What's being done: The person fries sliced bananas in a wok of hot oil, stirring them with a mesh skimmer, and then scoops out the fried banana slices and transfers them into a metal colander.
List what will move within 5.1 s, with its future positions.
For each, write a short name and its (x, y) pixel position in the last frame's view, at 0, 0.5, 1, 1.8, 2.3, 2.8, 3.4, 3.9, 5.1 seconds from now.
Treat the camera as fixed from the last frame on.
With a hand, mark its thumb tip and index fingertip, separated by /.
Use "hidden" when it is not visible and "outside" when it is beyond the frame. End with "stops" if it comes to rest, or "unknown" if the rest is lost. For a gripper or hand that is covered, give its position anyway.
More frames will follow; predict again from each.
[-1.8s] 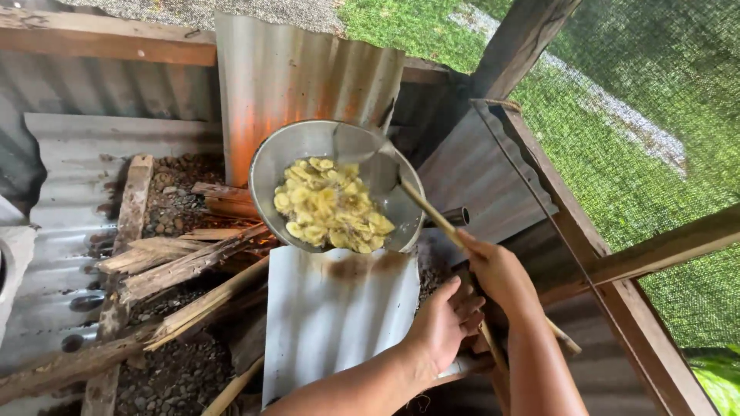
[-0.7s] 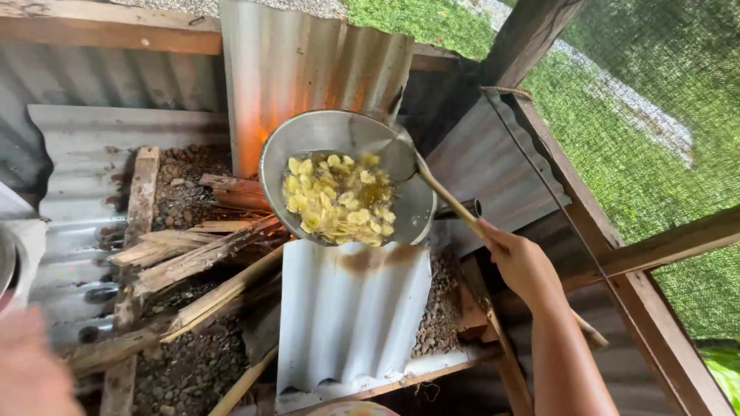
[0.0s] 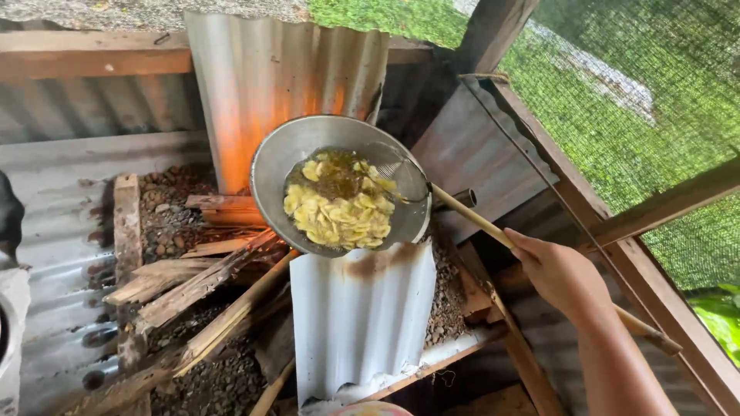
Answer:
mesh skimmer with long wooden handle: (468, 211) (453, 190) (437, 229) (420, 223) (465, 198) (471, 193) (502, 169) (451, 204) (479, 180)
metal colander with handle: (2, 329) (2, 329) (8, 306) (117, 224) (213, 197) (359, 169) (347, 164) (336, 151) (286, 167)
fried banana slices: (339, 208) (339, 211) (318, 204) (307, 204) (353, 185) (352, 182) (337, 188) (330, 176) (289, 192)
left hand: (80, 362)/(63, 360) (75, 383)/(57, 380) (76, 402)/(54, 400) (135, 398)/(117, 368) (212, 346)/(201, 309) (327, 272)/(321, 250) (303, 269)/(302, 249) (292, 270)/(291, 245) (258, 287)/(255, 262)
right hand: (518, 257)/(508, 230) (492, 223)/(479, 201) (493, 246)/(472, 236) (465, 239)/(445, 230) (524, 221)/(508, 213) (536, 244)/(521, 211) (544, 227)/(538, 200) (487, 231)/(475, 213) (537, 210)/(523, 199)

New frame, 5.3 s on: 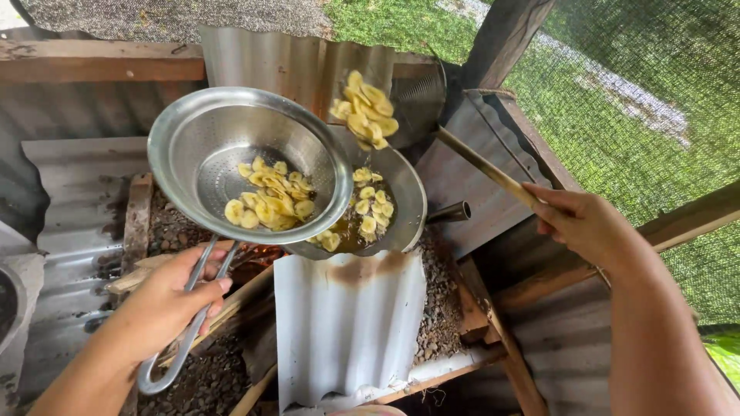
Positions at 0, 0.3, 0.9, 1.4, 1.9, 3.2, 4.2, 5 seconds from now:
mesh skimmer with long wooden handle: (476, 159) (434, 193) (450, 195) (441, 198) (417, 234) (437, 189) (448, 198) (426, 230)
metal colander with handle: (250, 168) (296, 169) (278, 148) (264, 140) (259, 141) (295, 171) (263, 152) (255, 149)
fried banana slices: (271, 195) (311, 189) (300, 171) (289, 164) (288, 165) (310, 191) (286, 172) (279, 170)
left hand: (228, 284)/(230, 258) (268, 272)/(268, 253) (246, 261)/(253, 241) (236, 264)/(239, 238) (237, 262)/(238, 238) (263, 274)/(271, 258) (238, 267)/(241, 246) (229, 268)/(234, 246)
right hand: (537, 212)/(524, 191) (489, 251)/(477, 221) (481, 236)/(476, 214) (477, 240)/(467, 219) (454, 252)/(442, 239) (495, 250)/(481, 218) (483, 235)/(473, 212) (474, 251)/(460, 238)

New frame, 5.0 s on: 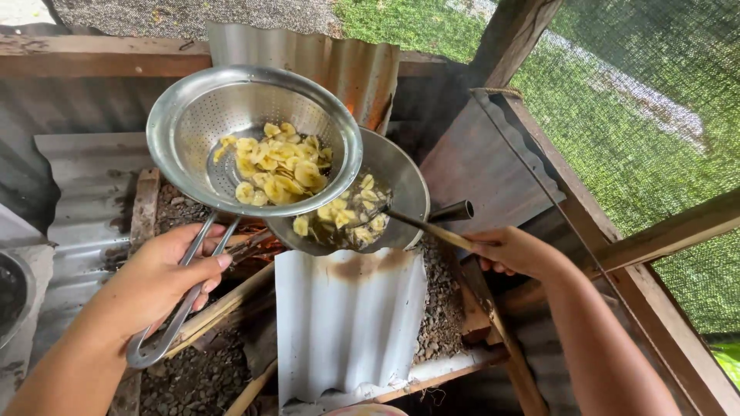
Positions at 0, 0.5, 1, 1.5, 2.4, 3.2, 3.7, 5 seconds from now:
mesh skimmer with long wooden handle: (428, 228) (476, 149) (465, 162) (441, 200) (407, 238) (474, 147) (477, 157) (424, 230)
metal colander with handle: (254, 144) (262, 163) (294, 160) (275, 140) (268, 139) (271, 160) (285, 155) (265, 140)
fried banana slices: (279, 165) (280, 183) (308, 179) (294, 161) (289, 160) (286, 180) (301, 174) (286, 160)
left hand: (228, 262)/(233, 240) (242, 271)/(246, 251) (266, 263)/(272, 248) (251, 251)/(254, 232) (246, 253)/(249, 232) (251, 264)/(252, 251) (258, 258)/(260, 244) (244, 253)/(246, 235)
right hand: (475, 249)/(461, 237) (534, 214)/(526, 189) (519, 231)/(509, 201) (471, 228)/(462, 209) (458, 254)/(443, 245) (534, 218)/(526, 189) (523, 229)/(515, 198) (473, 252)/(459, 243)

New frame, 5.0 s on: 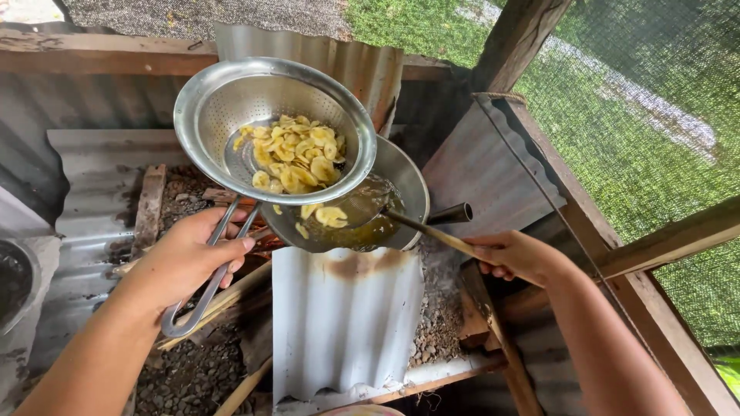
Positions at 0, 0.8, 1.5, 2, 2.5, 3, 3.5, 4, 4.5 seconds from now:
mesh skimmer with long wooden handle: (428, 230) (446, 171) (426, 205) (397, 236) (463, 197) (425, 231) (442, 217) (453, 163) (476, 176)
metal colander with handle: (275, 135) (299, 157) (281, 119) (277, 129) (268, 127) (264, 137) (252, 136) (275, 144) (270, 150)
fried banana slices: (295, 155) (313, 174) (304, 140) (299, 149) (294, 145) (291, 156) (282, 154) (297, 162) (295, 166)
left hand: (252, 244)/(254, 227) (273, 251)/(277, 242) (252, 232)/(258, 213) (249, 237)/(258, 215) (240, 236)/(245, 217) (244, 246)/(245, 231) (231, 250)/(236, 232) (254, 247)/(255, 233) (245, 258)/(247, 240)
right hand: (476, 252)/(463, 244) (505, 236)/(494, 206) (454, 236)/(446, 218) (447, 265)/(435, 251) (502, 227)/(492, 208) (484, 252)/(466, 238) (498, 239)/(484, 232) (515, 222)/(503, 198) (525, 225)/(515, 202)

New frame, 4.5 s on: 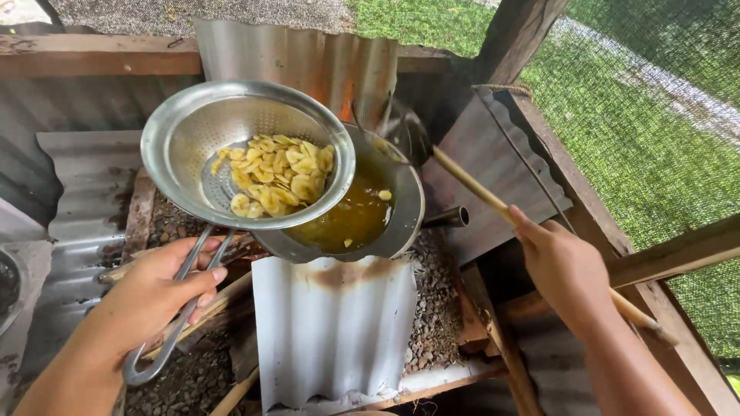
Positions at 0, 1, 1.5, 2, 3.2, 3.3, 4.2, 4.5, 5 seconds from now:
mesh skimmer with long wooden handle: (468, 181) (459, 208) (431, 193) (442, 194) (413, 203) (403, 207) (469, 147) (444, 159) (413, 196)
metal colander with handle: (247, 158) (210, 154) (259, 170) (262, 167) (211, 144) (214, 147) (224, 155) (237, 159) (208, 157)
fried banana slices: (275, 174) (247, 169) (284, 186) (285, 182) (252, 160) (252, 163) (258, 169) (268, 174) (245, 172)
left hand: (223, 275)/(227, 254) (194, 276)/(195, 260) (237, 281)/(238, 257) (241, 280)/(240, 256) (204, 274)/(208, 255) (204, 276)/(208, 255) (211, 276)/(215, 249) (220, 275)/(226, 250) (188, 294)/(193, 262)
right hand: (521, 234)/(510, 209) (523, 244)/(511, 231) (503, 263)/(492, 230) (512, 274)/(505, 238) (443, 234)/(434, 214) (434, 240)/(424, 218) (534, 233)/(528, 199) (511, 238)/(504, 205) (447, 224)/(434, 207)

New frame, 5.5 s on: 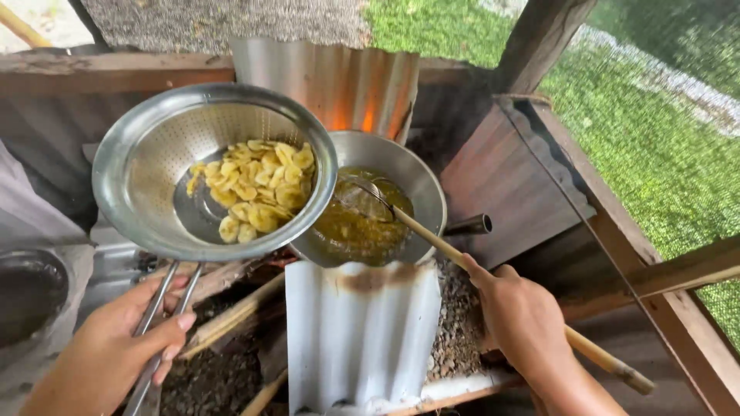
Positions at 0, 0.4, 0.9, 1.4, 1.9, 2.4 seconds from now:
mesh skimmer with long wooden handle: (445, 247) (445, 242) (464, 231) (434, 200) (457, 205) (462, 212)
metal colander with handle: (215, 174) (209, 186) (209, 181) (246, 179) (251, 179) (264, 193)
fried banana slices: (257, 187) (258, 195) (256, 191) (281, 189) (287, 190) (297, 203)
left hand: (189, 324)/(191, 285) (179, 352)/(177, 310) (182, 337)/(179, 300) (222, 312)/(224, 284) (236, 316)/(236, 284) (253, 331)/(247, 306)
right hand: (488, 322)/(471, 256) (486, 276)/(475, 254) (537, 275)/(526, 256) (519, 277)/(507, 242) (531, 287)/(521, 254) (532, 312)/(529, 278)

